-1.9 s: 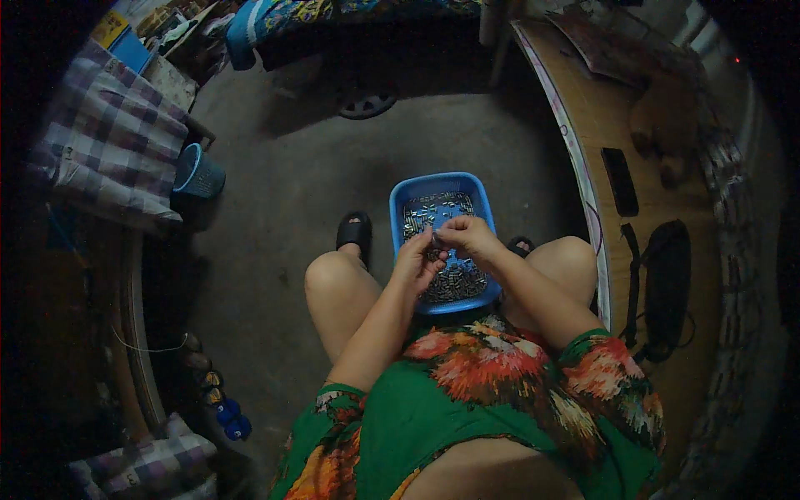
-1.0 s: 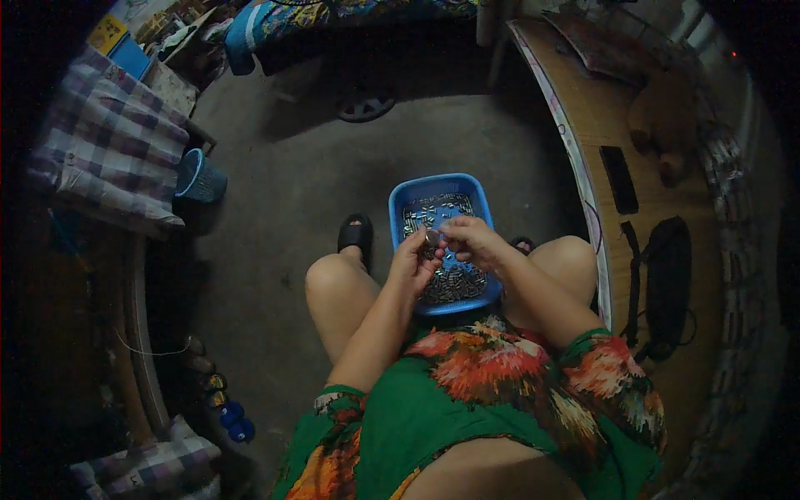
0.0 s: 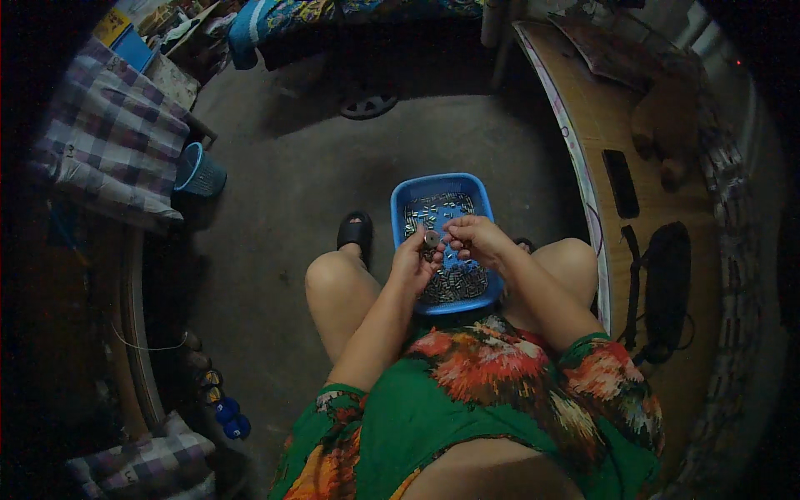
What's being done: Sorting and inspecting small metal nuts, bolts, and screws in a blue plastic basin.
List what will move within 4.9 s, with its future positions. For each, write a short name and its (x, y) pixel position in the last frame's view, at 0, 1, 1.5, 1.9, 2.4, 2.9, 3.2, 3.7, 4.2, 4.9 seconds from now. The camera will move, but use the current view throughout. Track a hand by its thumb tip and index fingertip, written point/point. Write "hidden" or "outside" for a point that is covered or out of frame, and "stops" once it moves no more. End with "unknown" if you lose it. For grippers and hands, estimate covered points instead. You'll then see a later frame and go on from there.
right hand: (450, 227)/(446, 229) (443, 237)/(444, 238) (440, 236)/(442, 235) (439, 237)/(441, 237) (441, 242)/(441, 234) (450, 227)/(444, 229) (448, 230)/(444, 227) (446, 230)/(444, 230) (443, 233)/(443, 234) (438, 237)/(439, 237)

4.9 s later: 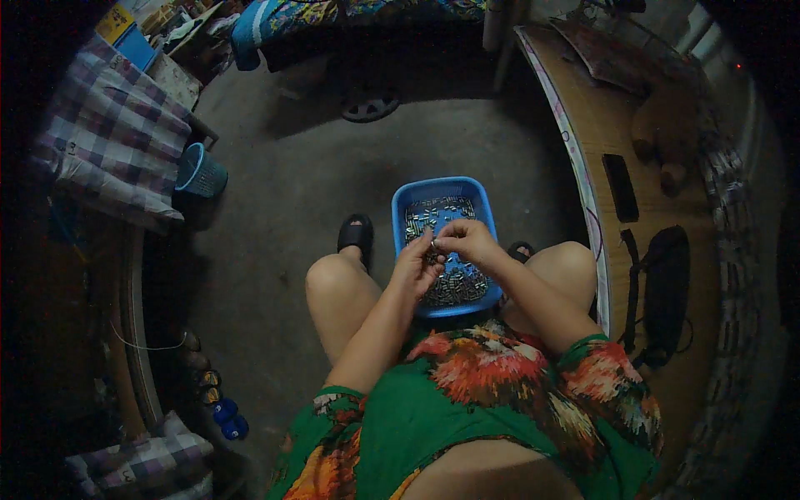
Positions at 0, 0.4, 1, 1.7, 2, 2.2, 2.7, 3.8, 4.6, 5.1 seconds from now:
right hand: (440, 240)/(440, 240) (441, 238)/(441, 237) (442, 239)/(439, 236) (453, 227)/(448, 229) (450, 228)/(450, 230) (449, 230)/(449, 230) (446, 236)/(444, 235) (448, 229)/(444, 231) stops

